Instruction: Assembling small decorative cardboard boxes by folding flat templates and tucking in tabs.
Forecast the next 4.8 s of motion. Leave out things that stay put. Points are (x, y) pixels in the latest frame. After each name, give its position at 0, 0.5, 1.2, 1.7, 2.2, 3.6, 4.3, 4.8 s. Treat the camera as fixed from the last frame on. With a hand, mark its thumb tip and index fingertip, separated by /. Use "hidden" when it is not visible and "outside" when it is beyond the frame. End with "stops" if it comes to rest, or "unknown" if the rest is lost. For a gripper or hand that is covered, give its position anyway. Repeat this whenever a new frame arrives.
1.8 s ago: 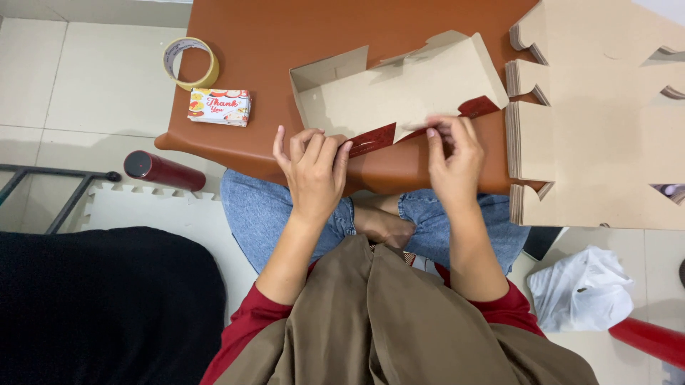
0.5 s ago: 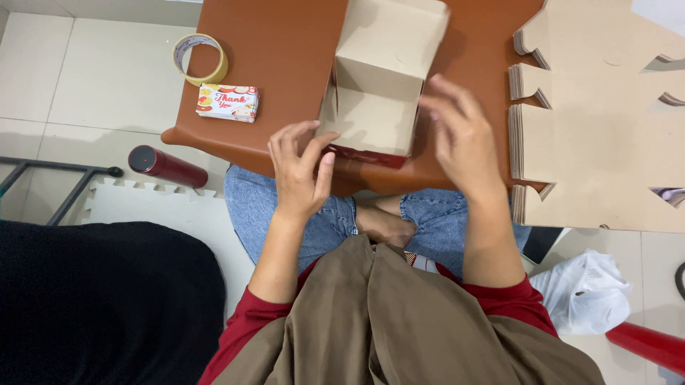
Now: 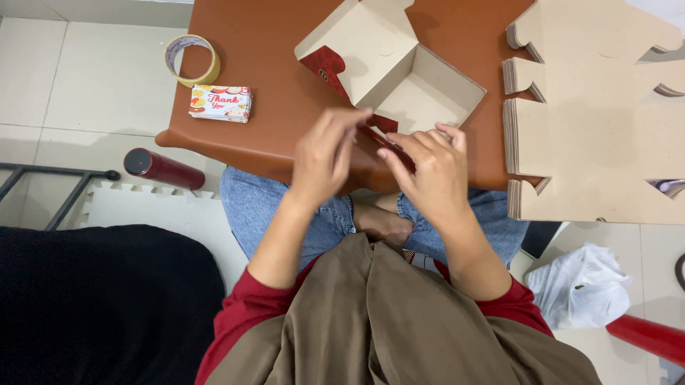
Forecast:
red and tan decorative cardboard box: (396, 83) (398, 85) (397, 81) (392, 77) (387, 66) stops
single Thank You card: (221, 101) (221, 101) (221, 101) (221, 101) (221, 101) (221, 101) (209, 99) (203, 97)
left hand: (353, 129)/(372, 108) (341, 93)/(344, 95) (363, 117)/(363, 116) (366, 114)/(360, 115) (353, 98)/(366, 77) (319, 128)/(306, 92) (207, 125)/(180, 99) (197, 109)/(193, 93)
right hand: (383, 151)/(390, 140) (387, 142)/(391, 144) (390, 135)/(393, 137) (397, 129)/(397, 133) (375, 132)/(374, 110) (336, 144)/(335, 119) (235, 109)/(231, 102) (221, 96)/(218, 88)

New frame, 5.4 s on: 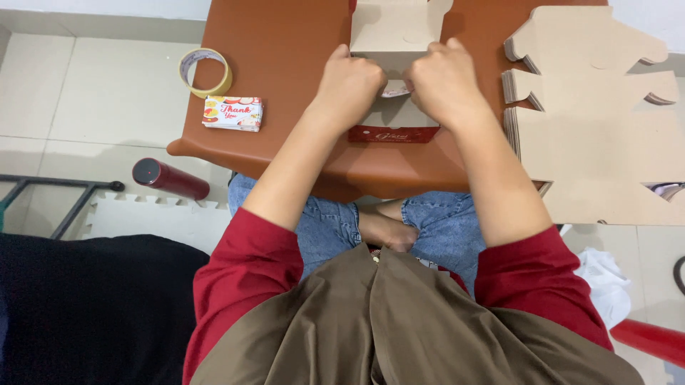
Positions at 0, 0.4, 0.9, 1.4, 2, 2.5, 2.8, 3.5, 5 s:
red and tan decorative cardboard box: (394, 77) (394, 77) (394, 77) (403, 92) (398, 105) (395, 104) (394, 104) (393, 104) (386, 111)
single Thank You card: (394, 90) (395, 94) (398, 107) (398, 107) (398, 107) (398, 107) (398, 107) (398, 107) (406, 111)
left hand: (374, 83)/(371, 91) (367, 85)/(365, 92) (364, 35)/outside (339, 78)/(343, 51) (341, 115)/(337, 76) (347, 112)/(347, 83) (343, 107)/(341, 81) (343, 112)/(342, 83) (435, 146)/(408, 118)
right hand: (423, 82)/(417, 84) (414, 52)/(421, 61) (465, 31)/outside (470, 102)/(474, 71) (449, 121)/(459, 94) (443, 119)/(454, 93) (449, 112)/(460, 89) (453, 116)/(458, 101) (459, 110)/(455, 77)

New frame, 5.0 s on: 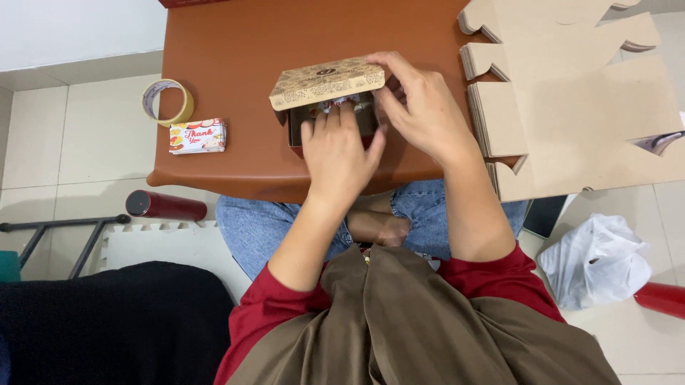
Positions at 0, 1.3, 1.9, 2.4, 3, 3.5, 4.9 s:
red and tan decorative cardboard box: (332, 105) (344, 105) (357, 95) (365, 94) (364, 91) (369, 93) (331, 103)
single Thank You card: (338, 103) hidden hidden hidden hidden hidden (331, 120)
left hand: (379, 130)/(346, 108) (322, 181)/(330, 170) (336, 167)/(284, 90) (351, 171)/(290, 93) (356, 167)/(292, 96) (358, 168)/(296, 97) (307, 153)/(264, 124)
right hand: (384, 91)/(370, 60) (407, 82)/(410, 39) (305, 144)/(330, 127) (340, 131)/(357, 128) (340, 131)/(355, 122) (354, 129)/(368, 132) (395, 121)/(405, 100)

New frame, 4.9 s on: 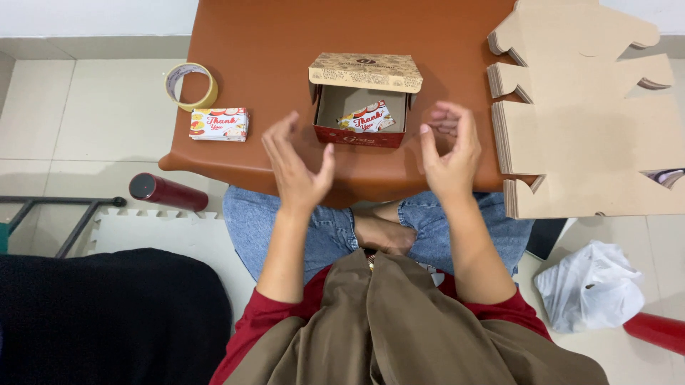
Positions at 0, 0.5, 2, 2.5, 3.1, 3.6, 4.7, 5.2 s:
red and tan decorative cardboard box: (364, 101) (366, 97) (380, 97) (401, 90) (408, 90) (407, 88) (381, 93) (377, 93)
left hand: (333, 147)/(296, 113) (405, 120)/(393, 113) (331, 147)/(333, 127) (383, 164)/(322, 88) (392, 158)/(338, 79) (393, 162)/(357, 85) (349, 119)/(356, 93) (356, 139)/(357, 117)
right hand: (424, 125)/(438, 105) (421, 95)/(426, 69) (405, 126)/(403, 120) (359, 126)/(380, 112) (374, 117)/(389, 117) (366, 122)/(387, 110) (444, 98)/(427, 71) (437, 111)/(426, 93)

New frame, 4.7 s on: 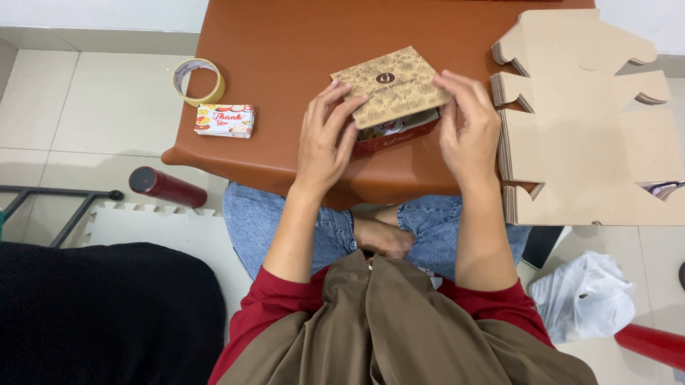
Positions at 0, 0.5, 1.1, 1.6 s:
left hand: (356, 123)/(364, 98) (363, 144)/(364, 122) (355, 136)/(360, 128) (355, 139)/(359, 137)
right hand: (452, 106)/(436, 79) (445, 119)/(434, 101) (439, 112)/(434, 110) (443, 118)/(433, 118)

